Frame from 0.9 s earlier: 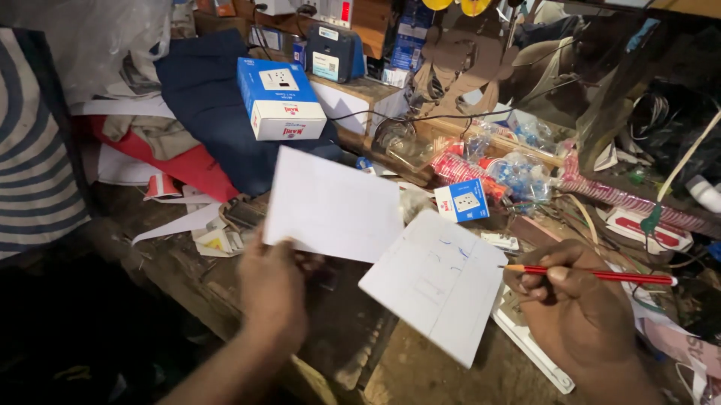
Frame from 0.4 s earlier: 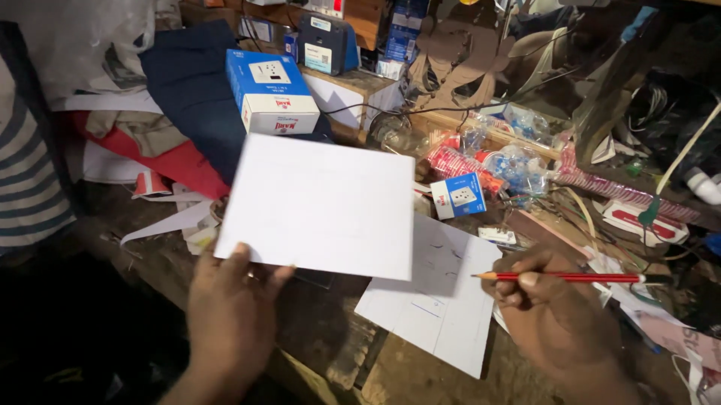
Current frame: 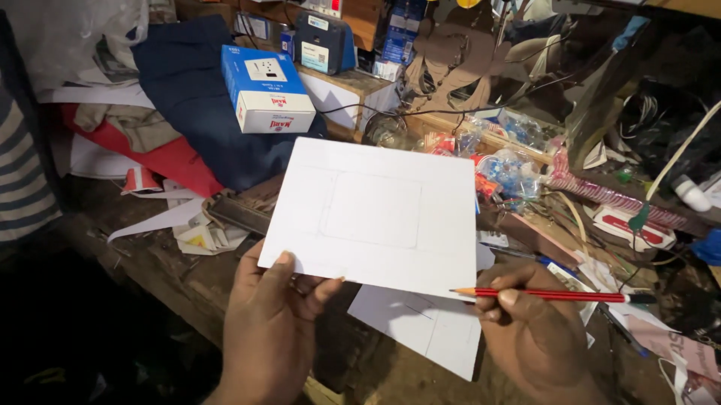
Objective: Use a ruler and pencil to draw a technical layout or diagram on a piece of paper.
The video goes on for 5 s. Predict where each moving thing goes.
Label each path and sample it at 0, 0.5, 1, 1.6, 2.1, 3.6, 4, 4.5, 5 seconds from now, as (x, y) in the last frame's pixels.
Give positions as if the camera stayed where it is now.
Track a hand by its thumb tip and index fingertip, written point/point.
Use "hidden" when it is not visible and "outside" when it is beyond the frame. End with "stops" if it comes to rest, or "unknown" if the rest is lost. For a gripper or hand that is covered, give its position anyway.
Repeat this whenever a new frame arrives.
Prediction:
white sheet with pencil-drawn rectangle: (372, 216) (368, 216) (373, 213) (374, 210) (374, 214) (401, 260) (356, 368) (393, 389) (394, 388)
red pencil: (552, 296) (562, 297) (569, 298) (569, 301) (567, 301) (647, 273) (558, 316) (506, 346) (513, 347)
left hand: (281, 251)/(290, 239) (343, 270)/(349, 245) (349, 269)/(359, 248) (352, 270)/(362, 248) (354, 275)/(359, 251) (343, 319)/(327, 257) (320, 317)/(325, 325) (355, 394)/outside (358, 396)/outside
right hand: (513, 300)/(506, 289) (518, 298)/(509, 286) (524, 298)/(516, 285) (519, 300)/(510, 289) (511, 300)/(504, 288) (591, 263)/(583, 255) (523, 327)/(509, 313) (452, 368)/(442, 360) (448, 371)/(441, 362)

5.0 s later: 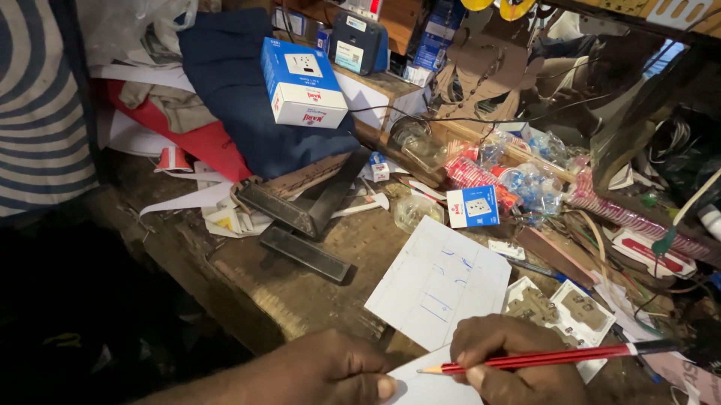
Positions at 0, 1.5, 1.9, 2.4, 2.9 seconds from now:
white sheet with pencil-drawn rectangle: (428, 385) (317, 352) (320, 350) (294, 358) (278, 342)
red pencil: (549, 358) (556, 365) (559, 337) (452, 330) (362, 230)
left hand: (395, 388)/(385, 400) (321, 270)/(329, 297) (313, 272)/(318, 302) (274, 288)/(283, 319) (231, 300)/(243, 325)
right hand: (479, 375)/(472, 365) (482, 390)/(481, 386) (513, 369)/(504, 359) (452, 332)/(456, 363) (430, 241)/(415, 254)

